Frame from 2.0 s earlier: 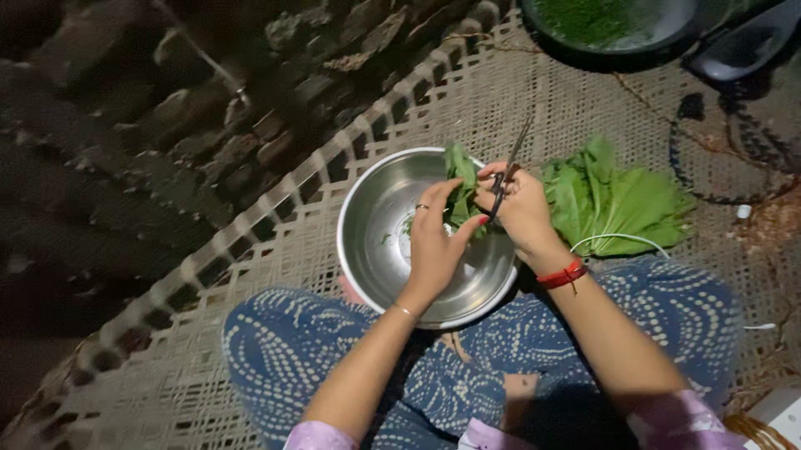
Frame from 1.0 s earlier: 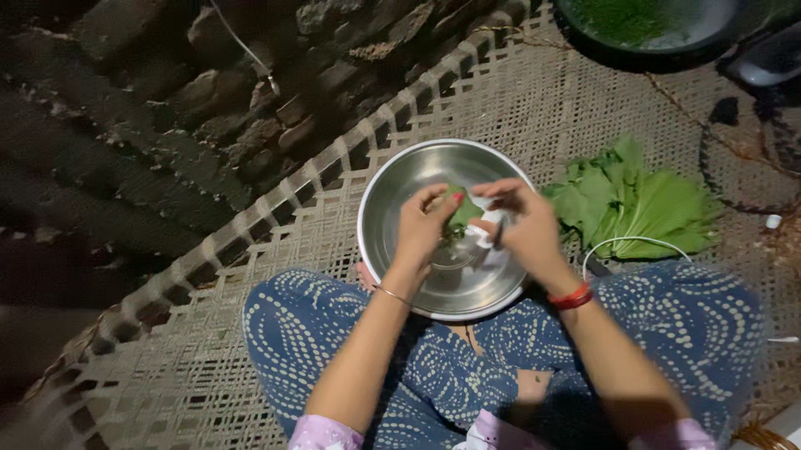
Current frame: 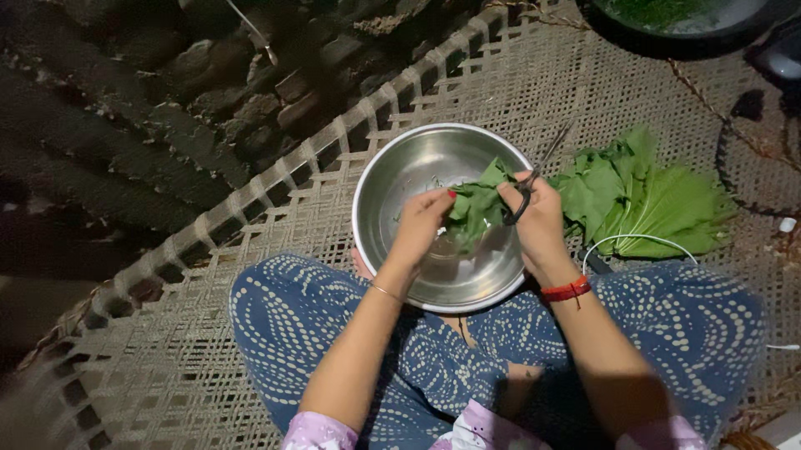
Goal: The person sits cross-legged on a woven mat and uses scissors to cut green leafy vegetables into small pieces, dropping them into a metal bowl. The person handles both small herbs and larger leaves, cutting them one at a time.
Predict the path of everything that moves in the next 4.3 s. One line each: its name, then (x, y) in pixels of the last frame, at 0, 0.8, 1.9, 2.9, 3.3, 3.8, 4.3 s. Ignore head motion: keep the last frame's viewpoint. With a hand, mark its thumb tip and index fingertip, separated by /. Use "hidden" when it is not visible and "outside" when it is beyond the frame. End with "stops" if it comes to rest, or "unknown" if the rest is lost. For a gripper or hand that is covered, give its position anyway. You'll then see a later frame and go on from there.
black-handled scissors: (532, 179) (511, 202) (513, 205) (465, 223) (465, 218) (469, 221) (474, 219)
folded bunch of green leaves: (476, 205) (457, 209) (454, 202) (435, 191) (438, 189) (440, 184) (443, 182)
left hand: (452, 195)/(464, 202) (438, 192)/(437, 186) (451, 202)/(429, 174) (433, 197)/(437, 169) (430, 190)/(430, 164) (414, 175)/(466, 167) (437, 198)/(436, 148)
right hand: (500, 186)/(505, 181) (487, 203)/(494, 192) (479, 201)/(493, 200) (460, 225)/(455, 251) (458, 222)/(461, 247) (478, 215)/(468, 246) (491, 213)/(475, 249)

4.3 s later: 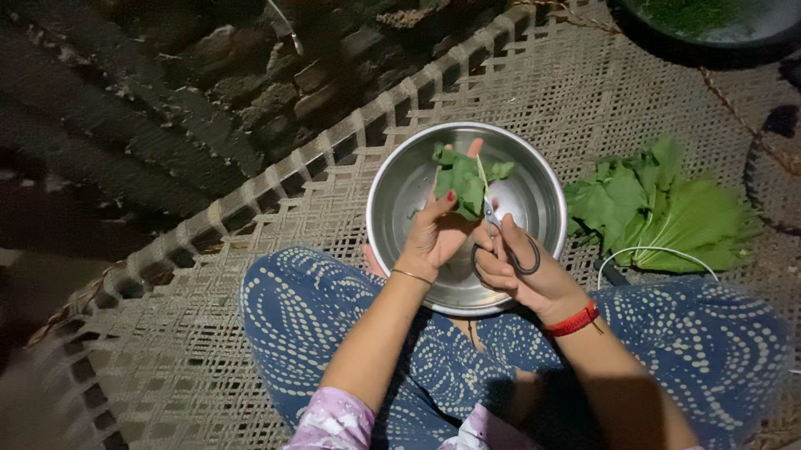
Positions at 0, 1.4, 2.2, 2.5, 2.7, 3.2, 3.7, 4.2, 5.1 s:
black-handled scissors: (493, 219) (509, 221) (543, 202) (550, 203) (533, 220) (541, 220) (633, 175) (535, 197) (528, 209)
folded bunch of green leaves: (462, 180) (477, 196) (503, 185) (497, 198) (488, 221) (459, 195) (442, 180) (485, 213) (459, 198)
left hand: (456, 196)/(456, 144) (482, 212)/(483, 217) (480, 217)/(500, 185) (457, 179)/(479, 169) (485, 205)/(490, 182) (446, 180)/(447, 165) (435, 176)/(427, 162) (483, 210)/(491, 199) (472, 200)/(481, 194)
right hand: (512, 214)/(492, 250) (517, 211)/(502, 245) (507, 200)/(528, 182) (521, 207)/(532, 187) (510, 225)/(513, 204) (514, 226)/(523, 208) (608, 188)/(640, 169) (505, 210)/(517, 189) (498, 211)/(506, 193)

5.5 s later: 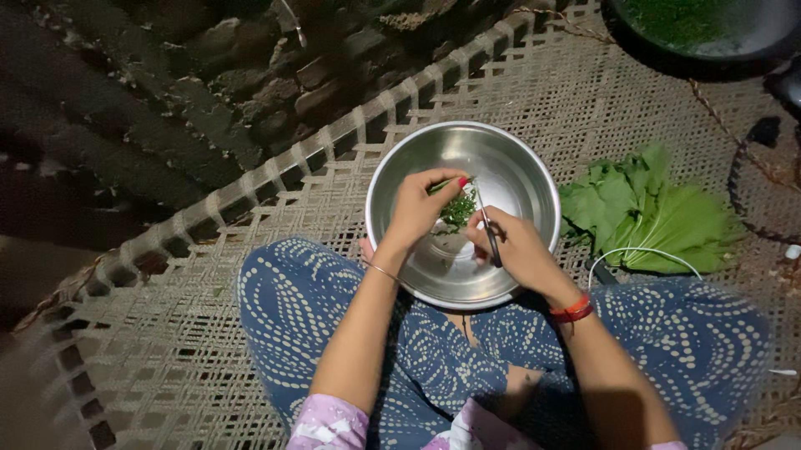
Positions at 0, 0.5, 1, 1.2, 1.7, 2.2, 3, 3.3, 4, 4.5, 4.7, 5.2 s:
left hand: (459, 184)/(464, 177) (463, 188)/(466, 183) (463, 190)/(464, 185) (461, 187)/(463, 183) (463, 191)/(464, 186) (459, 186)/(462, 185) (462, 191)/(465, 189) stops
right hand: (469, 230)/(472, 235) (468, 228)/(472, 234) (469, 227)/(475, 238) (466, 229)/(472, 236) (462, 230)/(480, 235) (463, 232)/(481, 233) (463, 230)/(485, 225) stops

